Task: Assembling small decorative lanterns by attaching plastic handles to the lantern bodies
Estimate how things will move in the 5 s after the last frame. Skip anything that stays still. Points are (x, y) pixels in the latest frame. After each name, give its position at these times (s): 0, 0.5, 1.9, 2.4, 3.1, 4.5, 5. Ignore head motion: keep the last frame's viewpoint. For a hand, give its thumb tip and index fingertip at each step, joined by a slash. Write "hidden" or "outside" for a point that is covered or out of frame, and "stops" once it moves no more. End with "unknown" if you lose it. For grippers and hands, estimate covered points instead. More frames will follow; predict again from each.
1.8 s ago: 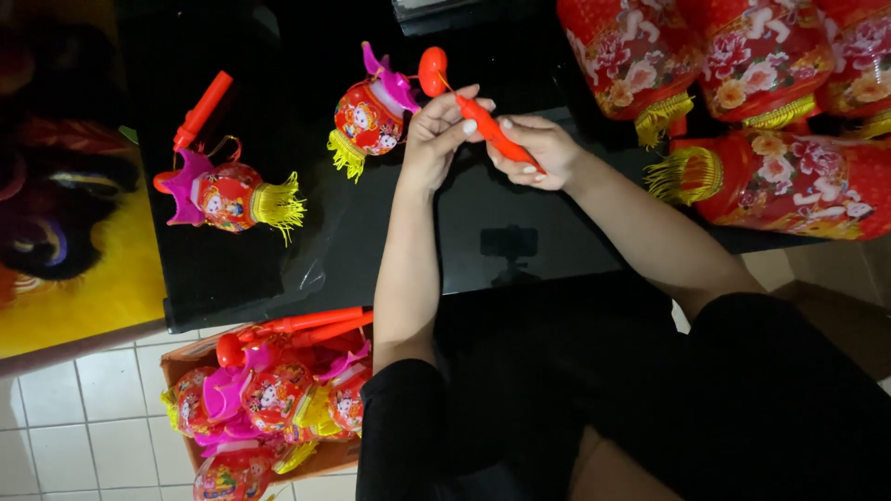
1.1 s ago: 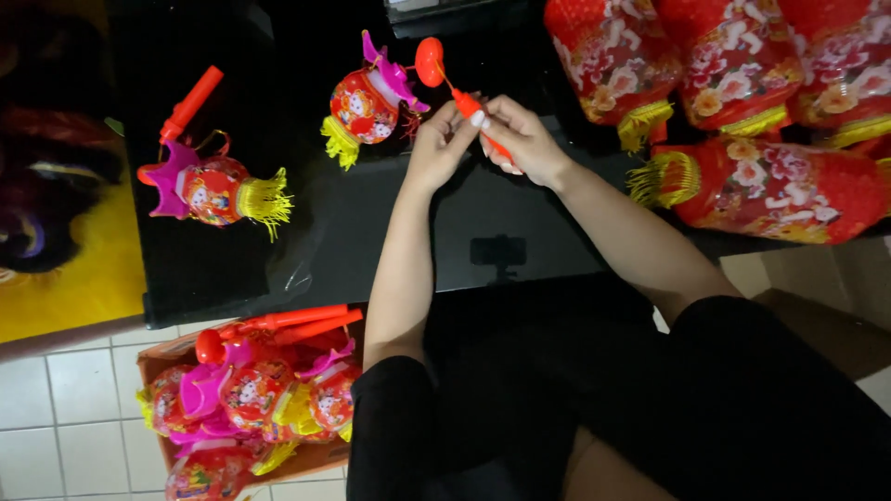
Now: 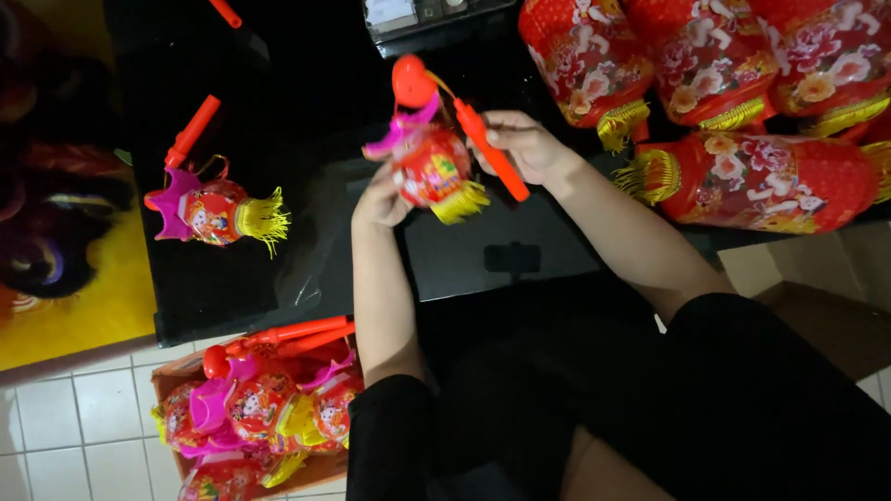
small red lantern with pink top and yellow tassel: (430, 164) (446, 185) (434, 150) (417, 144) (437, 157) (352, 143) (352, 143)
red plastic handle tube: (491, 150) (498, 168) (494, 140) (479, 139) (484, 148) (486, 140) (475, 141)
left hand: (404, 167)/(423, 139) (428, 193)/(456, 150) (390, 143)/(450, 123) (446, 174)/(429, 123) (451, 195)/(411, 147) (444, 128)/(456, 150) (456, 129)/(459, 113)
right hand: (484, 135)/(469, 140) (490, 147)/(472, 151) (502, 109)/(475, 128) (473, 145)/(466, 135) (467, 180)/(474, 159) (482, 134)/(484, 152) (474, 138)/(477, 159)

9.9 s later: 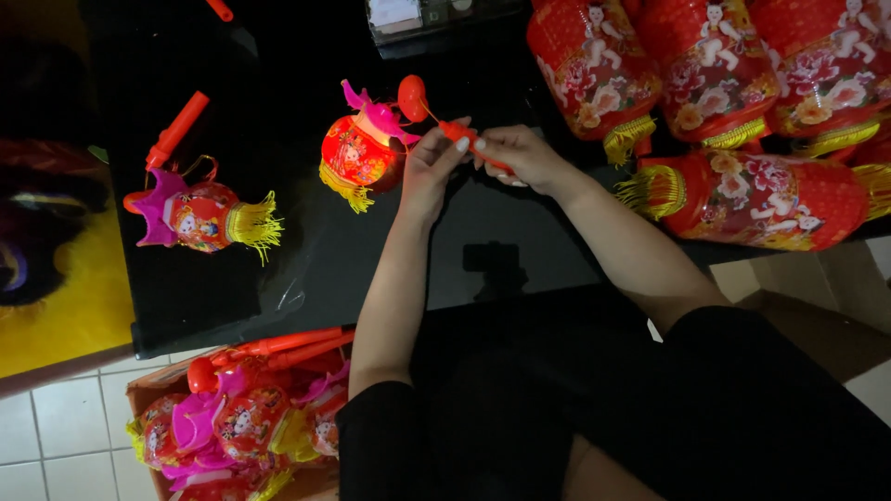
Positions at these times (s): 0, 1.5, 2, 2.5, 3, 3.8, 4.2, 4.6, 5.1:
small red lantern with pink top and yellow tassel: (359, 150) (359, 150) (359, 150) (353, 149) (347, 150) (337, 150) (324, 149) (310, 148) (300, 154)
red plastic handle tube: (476, 146) (476, 144) (479, 146) (467, 130) (463, 127) (459, 129) (453, 153) (457, 151) (447, 149)
left hand: (466, 140)/(466, 122) (465, 137)/(463, 121) (465, 138)/(462, 121) (447, 128)/(439, 113) (437, 128)/(431, 113) (422, 121)/(429, 120) (423, 121)/(431, 137) (419, 117)/(424, 143) (416, 117)/(426, 146)
right hand: (474, 141)/(481, 167) (472, 139)/(476, 162) (475, 130)/(485, 161) (479, 140)/(474, 134) (485, 133)/(485, 120) (483, 138)/(485, 127) (474, 161)/(472, 164) (479, 158)/(477, 140) (471, 158)/(467, 154)

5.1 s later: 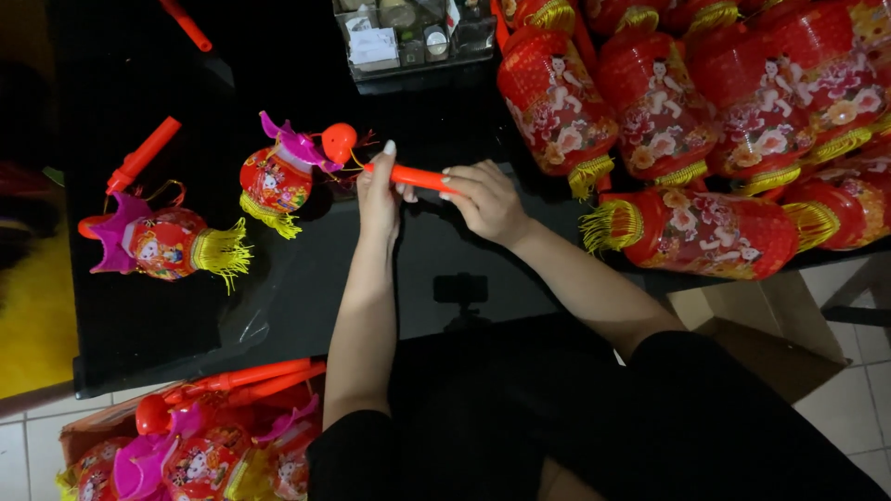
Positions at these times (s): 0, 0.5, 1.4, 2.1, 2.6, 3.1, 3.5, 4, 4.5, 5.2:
small red lantern with pink top and yellow tassel: (276, 180) (274, 180) (338, 157) (320, 168) (318, 172) (314, 174) (292, 186) stops
red plastic handle tube: (422, 178) (444, 163) (495, 146) (441, 181) (445, 176) (463, 154) (478, 184) (457, 159) (434, 171) (439, 162)
blue and white battery: hidden (400, 156) (416, 181) (422, 165) (432, 156) (446, 136) (459, 112) (472, 63) stops
blue and white battery: hidden hidden (425, 205) hidden hidden (455, 187) (458, 183) (460, 75) stops
left hand: (392, 148)/(401, 176) (382, 148)/(400, 140) (413, 155)/(436, 167) (412, 149)/(436, 149) (400, 147)/(424, 144) (396, 145)/(418, 141) (390, 148)/(395, 134) (403, 149)/(403, 134) (398, 149)/(402, 136) (405, 150)/(403, 134)
right hand: (445, 187)/(441, 183) (455, 172)/(459, 157) (512, 134)/(528, 102) (430, 194)/(429, 164) (438, 188)/(443, 169) (451, 158)/(458, 145) (463, 185)/(454, 165) (451, 175)/(449, 156) (440, 184)/(434, 176) (444, 175)/(448, 159)

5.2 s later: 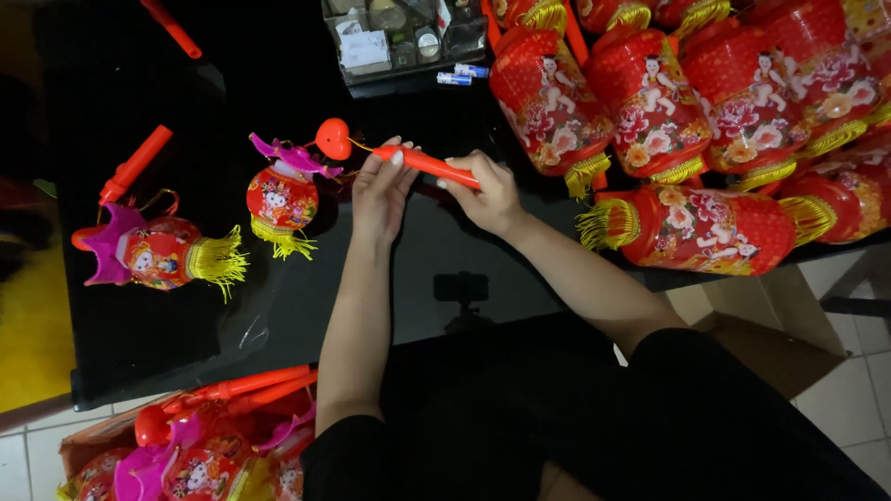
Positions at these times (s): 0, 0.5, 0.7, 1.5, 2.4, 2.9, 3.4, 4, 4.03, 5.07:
small red lantern with pink top and yellow tassel: (283, 198) (283, 198) (283, 198) (283, 198) (283, 198) (283, 198) (283, 198) (283, 198) (283, 198) (269, 332)
red plastic handle tube: (434, 167) (436, 168) (435, 167) (433, 171) (430, 163) (434, 164) (433, 169) (430, 162) (430, 162) (284, 246)
left hand: (400, 155)/(398, 139) (404, 162)/(399, 138) (400, 157)/(395, 137) (398, 159)/(390, 144) (394, 156)/(386, 139) (397, 159)/(389, 143) (398, 159)/(389, 142) (404, 162)/(393, 140) (404, 162)/(392, 139) (306, 343)/(212, 346)
right hand: (440, 180)/(443, 164) (455, 168)/(449, 171) (441, 184)/(448, 162) (444, 184)/(445, 176) (449, 177)/(450, 153) (460, 166)/(459, 141) (444, 180)/(444, 174) (457, 156)/(451, 179) (455, 157)/(452, 178) (294, 289)/(271, 275)

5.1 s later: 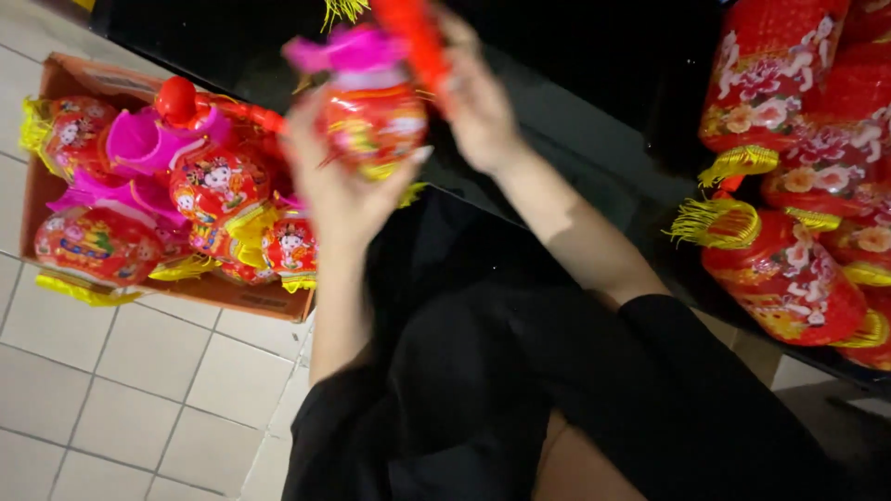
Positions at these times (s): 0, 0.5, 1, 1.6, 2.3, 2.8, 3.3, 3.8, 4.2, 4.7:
small red lantern with pink top and yellow tassel: (372, 118) (275, 191) (279, 178) (321, 184) stops
red plastic handle tube: (418, 42) (290, 140) (323, 144) (350, 150) stops
small red lantern with pink top and yellow tassel: outside outside outside outside (685, 1) (563, 48) (578, 67) (585, 53) (613, 33) (667, 24)
red plastic handle tube: hidden hidden hidden hidden (516, 101) (483, 44) (507, 64) (500, 47) (535, 40) (596, 59)
left hand: (421, 151)/(327, 90) (355, 178)/(298, 152) (368, 142)/(312, 116) (474, 152)/(435, 132) (606, 40)/(607, 27) outside outside outside outside (595, 54)/outside
right hand: (441, 86)/(417, 56) (296, 198)/(309, 177) (254, 19)/outside outside (767, 12)/(703, 2) (638, 34)/(610, 28) (625, 71)/(626, 57) (644, 62)/(650, 75) (630, 92)/(683, 53) (612, 57)/(634, 41)

